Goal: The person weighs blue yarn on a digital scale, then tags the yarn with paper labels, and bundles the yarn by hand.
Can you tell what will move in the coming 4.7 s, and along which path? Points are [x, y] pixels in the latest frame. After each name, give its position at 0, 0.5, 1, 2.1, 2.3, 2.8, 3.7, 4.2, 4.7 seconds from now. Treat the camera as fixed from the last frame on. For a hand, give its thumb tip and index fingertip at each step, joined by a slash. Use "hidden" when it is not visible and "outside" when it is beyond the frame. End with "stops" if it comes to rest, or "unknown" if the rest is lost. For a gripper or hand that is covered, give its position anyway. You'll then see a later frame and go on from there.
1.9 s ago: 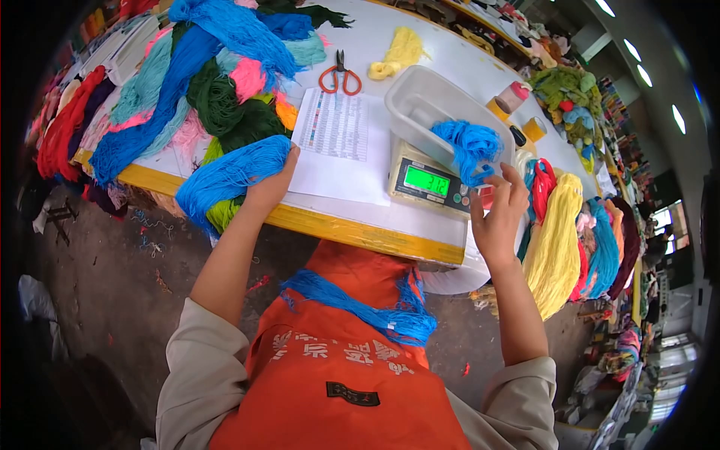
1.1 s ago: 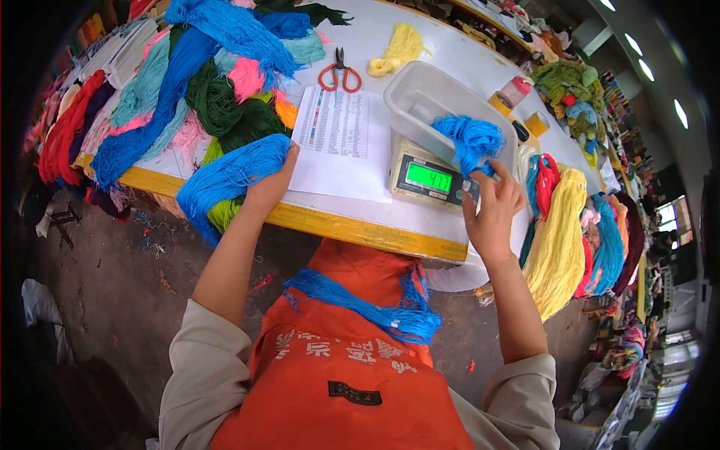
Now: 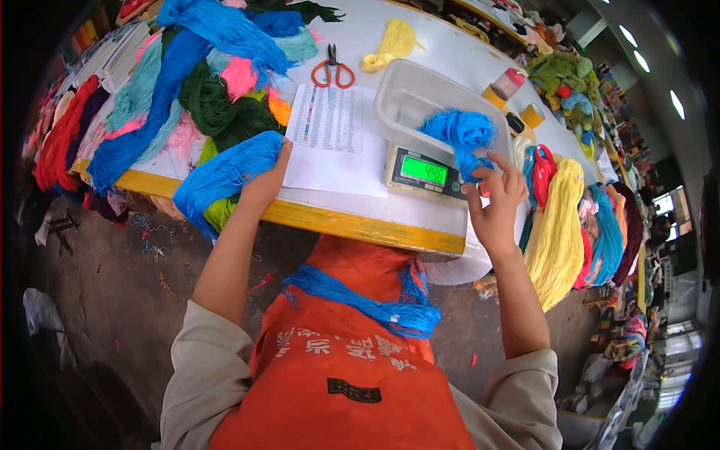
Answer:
large blue yarn hank: [225, 172] [225, 172] [225, 172] [215, 177] [247, 201] [343, 276] [369, 268] [361, 269] [382, 280]
small blue yarn skein: [461, 133] [460, 128] [459, 130] [581, 210] [581, 302] [429, 290] [443, 295] [436, 297] [447, 308]
small white paper label: hidden hidden hidden hidden hidden hidden hidden [486, 218] [422, 294]
left hand: [290, 147]/[286, 147] [291, 147]/[288, 147] [291, 146]/[288, 147] [276, 145]/[278, 143] [317, 183]/[331, 128] [397, 294]/[409, 271] [413, 279]/[420, 274] [403, 278]/[411, 274] [424, 296]/[429, 279]
right hand: [473, 189]/[478, 176] [468, 186]/[470, 167] [491, 201]/[496, 181] [670, 277]/[670, 269] [617, 318]/[631, 300] [453, 274]/[454, 269] [477, 225]/[483, 212] [489, 224]/[491, 220] [442, 284]/[442, 280]

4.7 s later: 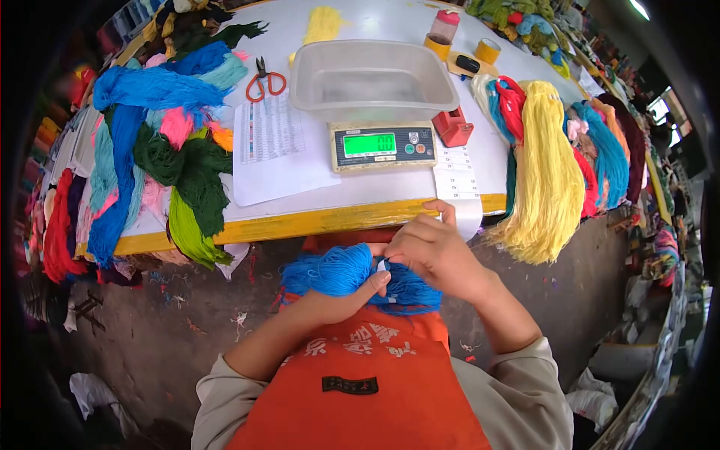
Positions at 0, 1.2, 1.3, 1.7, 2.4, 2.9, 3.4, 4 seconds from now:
large blue yarn hank: [338, 270] [314, 264] [315, 263] [319, 265] [320, 271] [322, 270] [326, 268] [315, 242]
small blue yarn skein: [405, 283] [368, 286] [369, 286] [373, 285] [370, 285] [372, 284] [373, 277] [360, 256]
small white paper label: [382, 273] [361, 248] [362, 247] [365, 246] [361, 248] [360, 252] [360, 252] [357, 225]
left hand: [385, 275]/[390, 255] [358, 263]/[354, 223] [358, 262]/[354, 223] [365, 264]/[360, 222] [362, 267]/[362, 228] [363, 267]/[362, 232] [362, 268]/[363, 245] [356, 240]/[354, 204]
right hand: [400, 258]/[397, 254] [363, 257]/[357, 220] [363, 257]/[358, 221] [370, 251]/[363, 225] [367, 255]/[365, 230] [368, 256]/[368, 231] [368, 257]/[367, 247] [363, 235]/[357, 215]

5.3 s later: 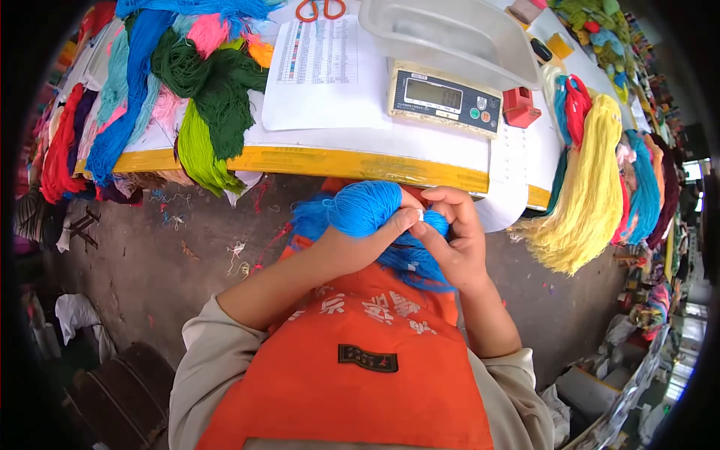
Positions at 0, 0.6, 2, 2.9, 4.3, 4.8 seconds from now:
large blue yarn hank: [363, 208] [176, 204] [318, 239] [127, 216] [194, 141] [193, 139]
small blue yarn skein: [425, 234] [404, 267] [398, 304] hidden hidden hidden
small blue yarn skein: hidden hidden hidden [487, 258] [429, 22] [430, 22]
small white paper label: [420, 215] [413, 267] hidden hidden hidden hidden
left hand: [416, 218]/[418, 217] [161, 168]/[182, 166] [276, 240]/[282, 240] [58, 186]/[60, 180] [243, 98]/[246, 99] [241, 97]/[244, 100]
right hand: [417, 226]/[429, 195] [516, 284]/[518, 285] [498, 213]/[479, 202] [568, 266]/[566, 273] [500, 124]/[508, 88] [482, 92]/[482, 66]

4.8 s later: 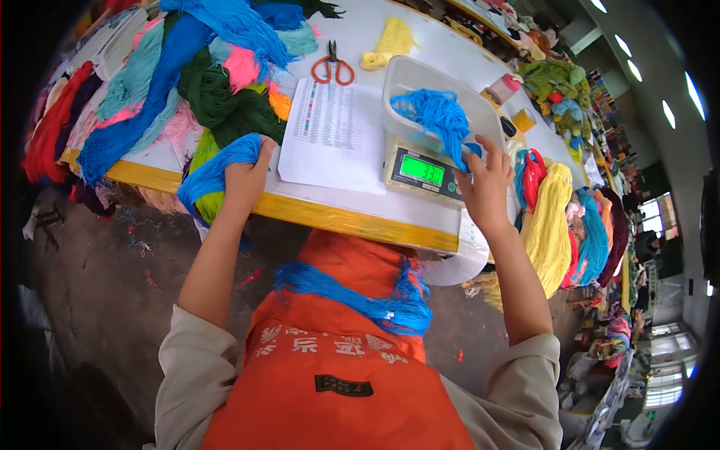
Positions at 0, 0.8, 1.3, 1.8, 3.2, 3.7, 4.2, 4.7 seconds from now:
large blue yarn hank: [216, 171] [382, 267] [356, 254] [358, 251] [101, 212] [216, 173] stops
small blue yarn skein: [439, 117] [444, 269] [420, 251] [415, 248] [437, 309] [523, 157] [488, 94] [452, 130]
left hand: [270, 145]/[271, 147] [441, 292]/[450, 244] [421, 266]/[424, 213] [419, 264]/[428, 227] [63, 156]/[66, 150] [260, 145]/[258, 146] stops
right hand: [465, 174]/[469, 155] [448, 298]/[431, 271] [434, 265]/[435, 254] [427, 266]/[427, 255] [508, 296]/[508, 303] unknown

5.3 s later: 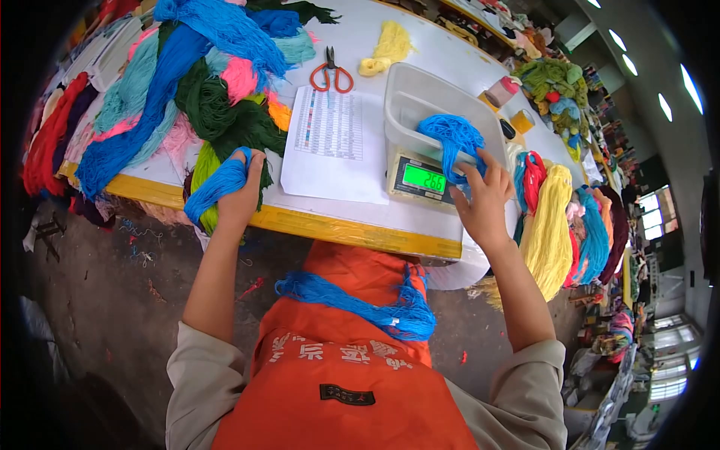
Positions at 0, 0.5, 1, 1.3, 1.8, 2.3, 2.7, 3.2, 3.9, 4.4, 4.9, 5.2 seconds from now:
large blue yarn hank: [217, 186] [217, 187] [217, 187] [308, 257] [398, 291] [387, 278] [387, 275] [421, 299] [403, 288] stops
small blue yarn skein: [453, 138] [457, 141] [575, 252] [522, 320] [479, 306] [484, 305] [465, 316] [468, 324] [468, 311] [466, 305] [467, 304] [470, 310]
right hand: [460, 193]/[462, 167] [476, 191]/[484, 181] [650, 316]/[640, 319] [462, 291]/[457, 284] [431, 306]/[429, 298] [450, 304]/[443, 304] [466, 323]/[466, 310] [453, 324]/[456, 313] [510, 253]/[516, 243] [488, 251]/[496, 232] [490, 239]/[496, 229] [496, 240]/[499, 238]

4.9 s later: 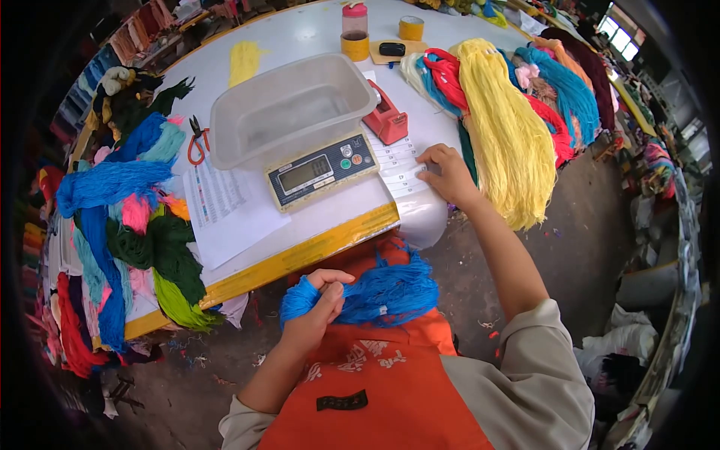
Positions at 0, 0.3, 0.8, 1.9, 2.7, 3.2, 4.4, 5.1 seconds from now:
large blue yarn hank: [299, 300] [299, 306] [311, 313] [299, 332] [287, 329] [287, 317] [193, 338] [241, 301]
small blue yarn skein: [380, 292] [392, 293] [393, 312] [360, 314] [361, 311] [359, 305] [310, 356] [310, 356]
small white paper label: [414, 170] [419, 172] [375, 312] [339, 299] [337, 305] [338, 299] hidden hidden
left hand: [340, 286]/[349, 282] [340, 292]/[348, 288] [354, 308]/[355, 281] [343, 310]/[343, 293] [332, 318]/[343, 317] [332, 307]/[337, 300] [205, 357]/[230, 273] [275, 322]/[271, 301]
right hand: [422, 176]/[422, 162] [427, 174]/[429, 171] [383, 297]/[385, 292] [348, 297]/[338, 278] [345, 308]/[347, 296] [344, 304]/[339, 282] [309, 326]/[292, 300] [280, 319]/[277, 312]

